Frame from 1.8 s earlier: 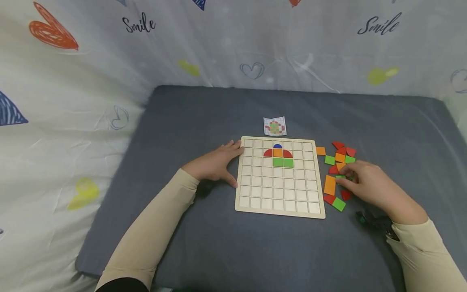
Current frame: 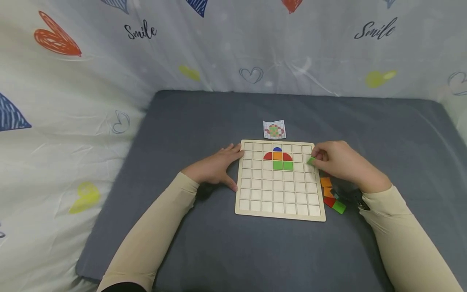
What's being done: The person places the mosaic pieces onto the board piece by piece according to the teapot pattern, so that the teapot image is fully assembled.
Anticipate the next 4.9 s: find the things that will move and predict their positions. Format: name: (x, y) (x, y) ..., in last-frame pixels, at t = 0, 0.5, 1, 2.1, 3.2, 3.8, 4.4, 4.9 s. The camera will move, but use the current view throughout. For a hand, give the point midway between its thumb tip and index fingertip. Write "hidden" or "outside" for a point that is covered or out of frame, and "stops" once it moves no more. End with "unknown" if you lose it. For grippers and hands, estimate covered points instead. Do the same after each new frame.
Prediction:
green square tile: (312, 161) (287, 157) (270, 161) (267, 164) stops
right hand: (310, 162) (285, 157) (267, 159) (263, 163) (268, 162) (299, 158) (315, 151) (317, 154)

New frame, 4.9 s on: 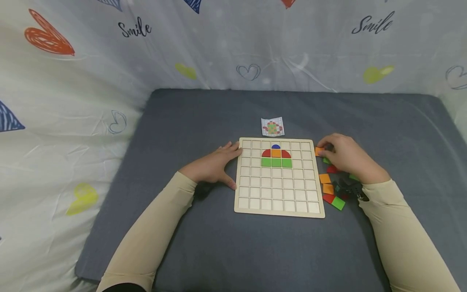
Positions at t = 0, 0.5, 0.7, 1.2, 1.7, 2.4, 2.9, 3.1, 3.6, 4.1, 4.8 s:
orange square tile: (319, 152) (321, 151) (313, 156) (293, 167) (288, 172) stops
right hand: (315, 151) (319, 150) (312, 154) (293, 166) (287, 171) (285, 172) (285, 172) (285, 171) (297, 164) (315, 160) (325, 158)

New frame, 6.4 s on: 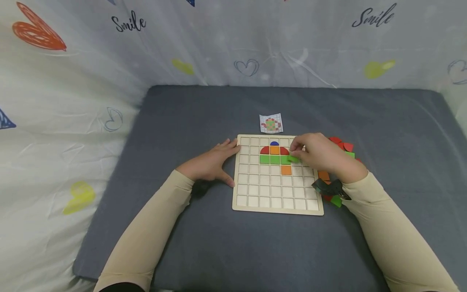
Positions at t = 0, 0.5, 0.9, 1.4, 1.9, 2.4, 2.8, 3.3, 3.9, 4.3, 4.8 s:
green square tile: (294, 158) (276, 164) (275, 170) stops
orange square tile: (323, 175) (323, 175) (323, 175) (323, 175) (323, 175) (323, 175) (323, 175) (322, 175) (323, 176) (323, 173) (314, 168)
right hand: (290, 154) (274, 162) (271, 167) (271, 168) (273, 167) (288, 163) (307, 164) (318, 175) (320, 177) (322, 173) (313, 168)

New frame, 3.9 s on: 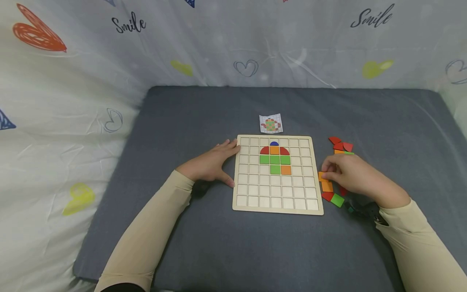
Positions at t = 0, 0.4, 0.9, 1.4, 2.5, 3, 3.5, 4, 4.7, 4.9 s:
orange square tile: (323, 176) (323, 173) (314, 168) (290, 166) (268, 165) (265, 168) stops
right hand: (320, 176) (322, 173) (313, 167) (289, 165) (265, 164) (263, 167) (263, 168) (263, 169) (280, 161) (291, 160)

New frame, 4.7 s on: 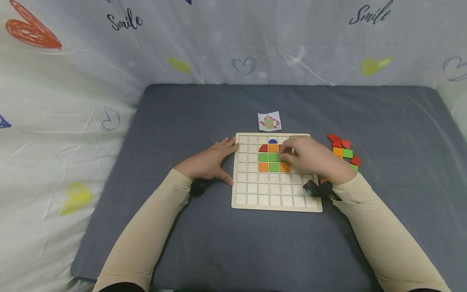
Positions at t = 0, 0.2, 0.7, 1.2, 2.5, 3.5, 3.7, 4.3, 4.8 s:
green square tile: (336, 199) (336, 199) (336, 199) (336, 199) (336, 196) (319, 182) (308, 179) (287, 175) (286, 178)
right hand: (279, 159) (290, 158) (311, 166) (326, 186) (336, 201) (319, 185) (310, 182) (288, 177) (285, 177)

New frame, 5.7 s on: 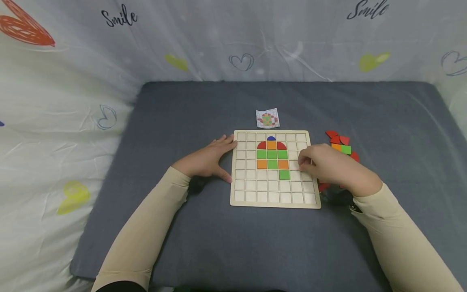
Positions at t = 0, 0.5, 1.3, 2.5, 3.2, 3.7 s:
orange square tile: hidden (324, 180) (323, 179) (293, 172) (274, 173) (273, 174)
right hand: (298, 169) (316, 175) (322, 179) (292, 173) (273, 173) (271, 175)

